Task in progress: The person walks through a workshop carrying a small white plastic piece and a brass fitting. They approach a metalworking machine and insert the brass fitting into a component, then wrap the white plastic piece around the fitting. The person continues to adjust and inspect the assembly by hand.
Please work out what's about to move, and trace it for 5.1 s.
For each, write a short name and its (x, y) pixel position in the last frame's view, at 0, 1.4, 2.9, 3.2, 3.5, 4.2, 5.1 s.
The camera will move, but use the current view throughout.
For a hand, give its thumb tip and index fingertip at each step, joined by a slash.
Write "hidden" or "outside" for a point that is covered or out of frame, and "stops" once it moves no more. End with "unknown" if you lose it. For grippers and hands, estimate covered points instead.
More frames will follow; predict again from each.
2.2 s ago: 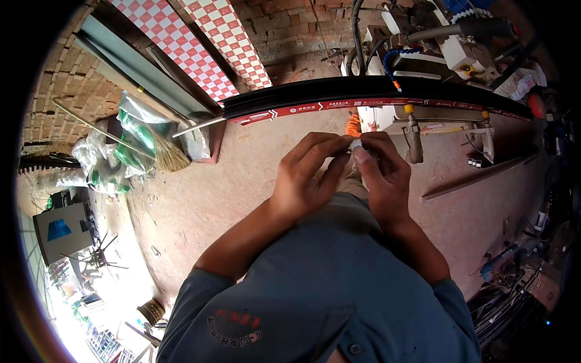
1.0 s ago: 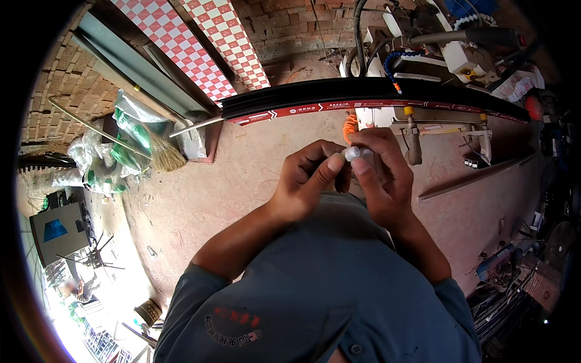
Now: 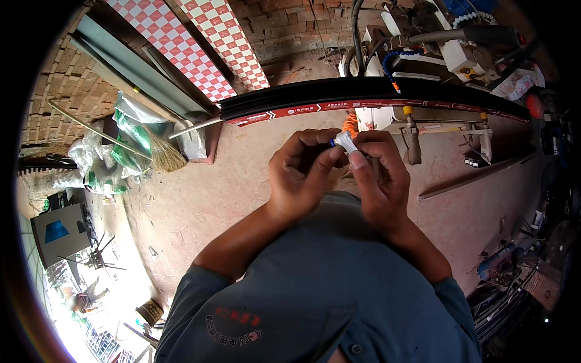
small brass fitting wrapped in white tape: (342, 140) (352, 158) (342, 153) (350, 162) (357, 149) (349, 147) (343, 151)
left hand: (337, 152)/(332, 135) (338, 152)/(350, 164) (326, 157)/(341, 157) (332, 162)/(347, 171) (345, 156)/(345, 149) (338, 160)/(337, 145) (331, 163)/(334, 148)

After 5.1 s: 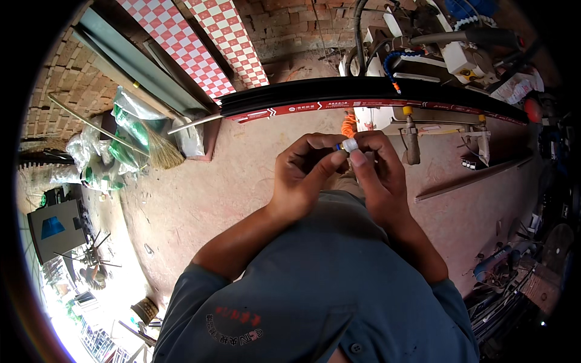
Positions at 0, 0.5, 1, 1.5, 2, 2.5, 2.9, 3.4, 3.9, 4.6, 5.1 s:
small brass fitting wrapped in white tape: (348, 145) (351, 153) (332, 192) (328, 188) (332, 190) (331, 194) (342, 192) (359, 193) (353, 193) (378, 156) (431, 114)
left hand: (336, 156)/(339, 142) (340, 163)/(347, 152) (331, 213)/(333, 194) (328, 206)/(328, 190) (333, 208)/(332, 192) (326, 205)/(332, 195) (338, 198)/(343, 193) (354, 204)/(356, 195) (352, 209)/(354, 202) (379, 154)/(382, 168) (434, 106)/(431, 121)
right hand: (353, 157)/(354, 152) (352, 161)/(360, 155) (344, 216)/(346, 200) (342, 205)/(344, 192) (344, 201)/(349, 194) (343, 199)/(349, 191) (356, 206)/(366, 197) (365, 207)/(373, 202) (380, 181)/(387, 184) (397, 170)/(390, 155) (492, 56)/(501, 54)

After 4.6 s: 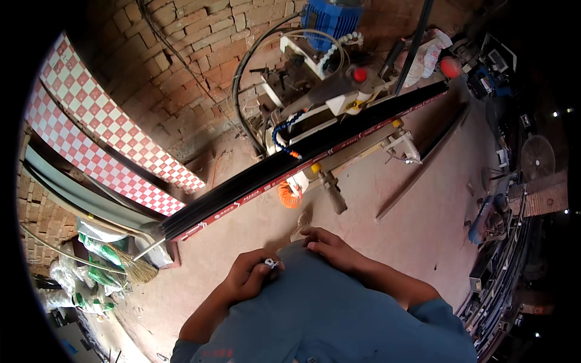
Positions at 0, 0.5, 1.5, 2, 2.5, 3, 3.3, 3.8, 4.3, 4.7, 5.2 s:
small brass fitting wrapped in white tape: (271, 263) (304, 203) (257, 183) (224, 213) (253, 295) outside outside outside outside outside outside
left hand: (268, 264)/(280, 268) (302, 196)/(311, 203) (253, 195)/(263, 175) (214, 218)/(225, 213) (246, 299)/(255, 293) outside outside outside outside outside outside
right hand: (310, 246)/(302, 232) (371, 71)/(380, 60) (261, 187)/(250, 167) (225, 213)/(222, 194) (266, 303)/(264, 297) outside outside outside outside outside outside

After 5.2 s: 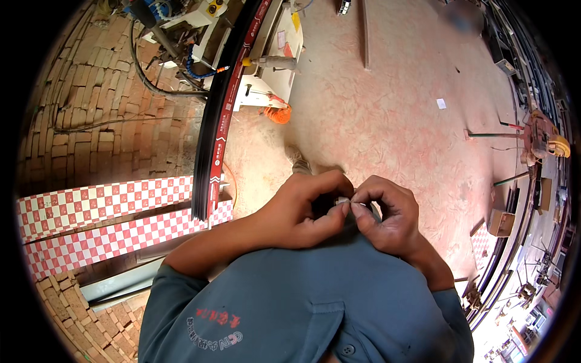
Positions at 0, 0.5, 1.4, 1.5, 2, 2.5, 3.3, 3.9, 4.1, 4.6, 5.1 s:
small brass fitting wrapped in white tape: (343, 201) (340, 192) (349, 198) (349, 201) (350, 205) (352, 199) (353, 209) (351, 212) (350, 206) stops
left hand: (343, 212)/(346, 202) (338, 198)/(348, 191) (345, 205)/(355, 197) (345, 206)/(354, 199) (346, 212)/(356, 205) (346, 205)/(358, 198) (344, 223)/(349, 199) (341, 222)/(344, 202) (340, 220)/(340, 199) (345, 213)/(351, 191) (344, 213)/(351, 193)
right hand: (353, 211)/(357, 203) (396, 185)/(392, 181) (365, 211)/(369, 198) (366, 212)/(368, 200) (365, 211)/(367, 200) (359, 213)/(364, 205) (363, 219)/(368, 206) (363, 220)/(368, 217) (361, 215)/(365, 211) (371, 208)/(374, 197) (368, 210)/(370, 198)

